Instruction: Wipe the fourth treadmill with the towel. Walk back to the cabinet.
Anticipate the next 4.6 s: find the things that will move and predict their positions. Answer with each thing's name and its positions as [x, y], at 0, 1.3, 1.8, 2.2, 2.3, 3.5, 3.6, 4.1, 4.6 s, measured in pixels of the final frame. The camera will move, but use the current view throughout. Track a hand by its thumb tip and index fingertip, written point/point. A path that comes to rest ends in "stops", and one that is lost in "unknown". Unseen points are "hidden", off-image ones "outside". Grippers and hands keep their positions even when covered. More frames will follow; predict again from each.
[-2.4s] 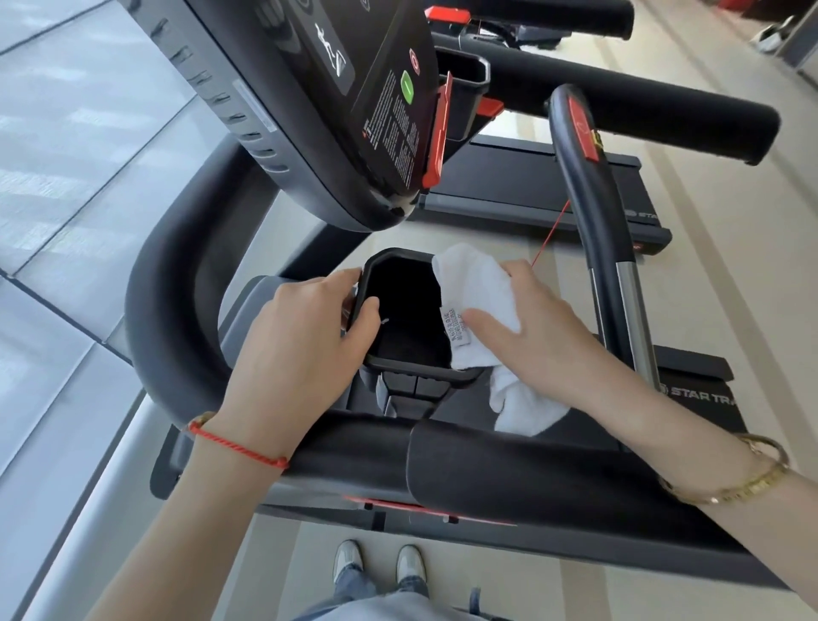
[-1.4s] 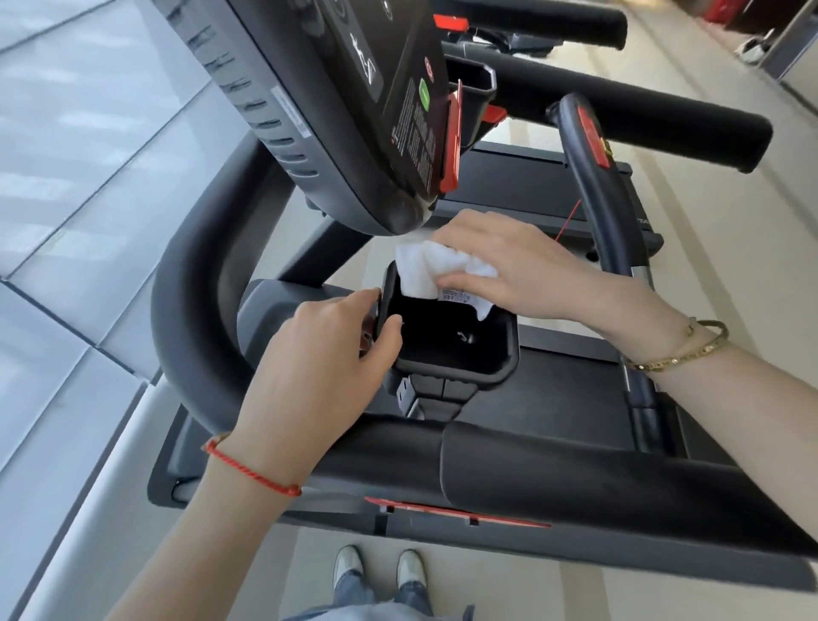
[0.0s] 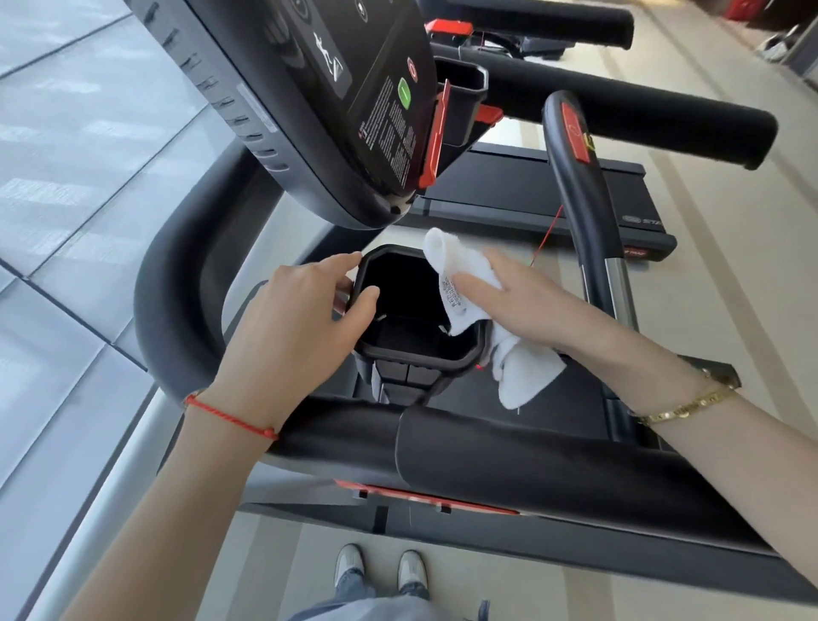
white towel: [486, 311] [460, 318] [354, 345] [399, 375] [402, 392] outside outside outside outside
left hand: [376, 283]/[369, 249] [347, 294]/[363, 269] [294, 320]/[327, 285] [333, 350]/[357, 307] [340, 362]/[364, 318] outside outside outside outside
right hand: [451, 272]/[467, 286] [467, 337]/[478, 296] [353, 366]/[349, 318] [403, 395]/[405, 350] [408, 415]/[410, 365] outside outside outside outside

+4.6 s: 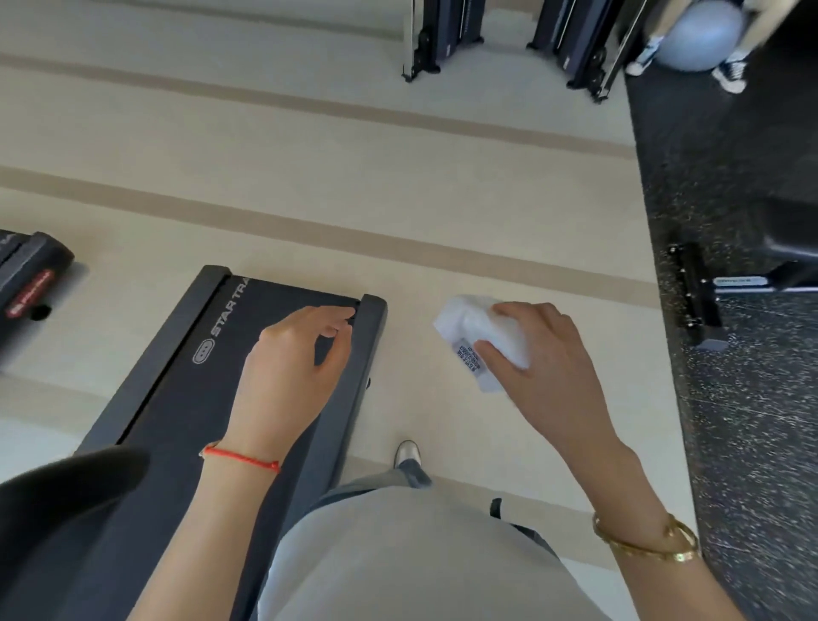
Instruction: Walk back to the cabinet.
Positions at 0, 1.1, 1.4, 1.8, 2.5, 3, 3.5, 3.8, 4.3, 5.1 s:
white towel: [482, 337] [473, 28] [426, 6] outside outside outside outside outside outside outside
left hand: [339, 331]/[348, 310] [396, 36]/[399, 34] [362, 14]/[363, 11] outside outside outside outside outside outside outside
right hand: [488, 341]/[495, 313] [476, 27]/[478, 16] [429, 5]/outside outside outside outside outside outside outside outside

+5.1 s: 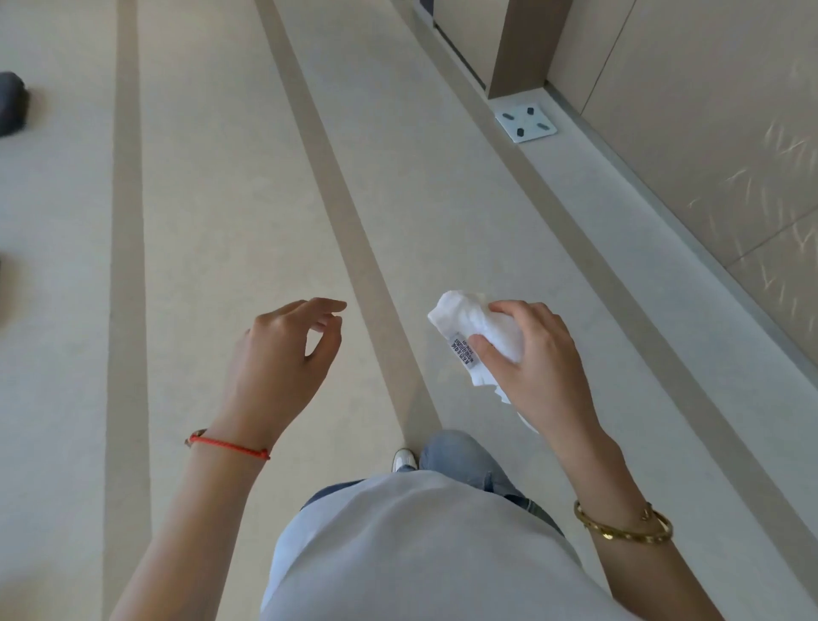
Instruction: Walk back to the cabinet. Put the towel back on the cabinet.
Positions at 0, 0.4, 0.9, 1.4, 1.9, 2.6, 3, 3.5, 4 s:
white towel: [474, 334] [456, 174] [449, 17] outside outside outside outside outside outside
left hand: [327, 324]/[342, 310] [358, 155]/[369, 151] [374, 3]/[380, 3] outside outside outside outside outside outside
right hand: [479, 337]/[491, 312] [458, 172]/[468, 160] [451, 13]/[458, 9] outside outside outside outside outside outside

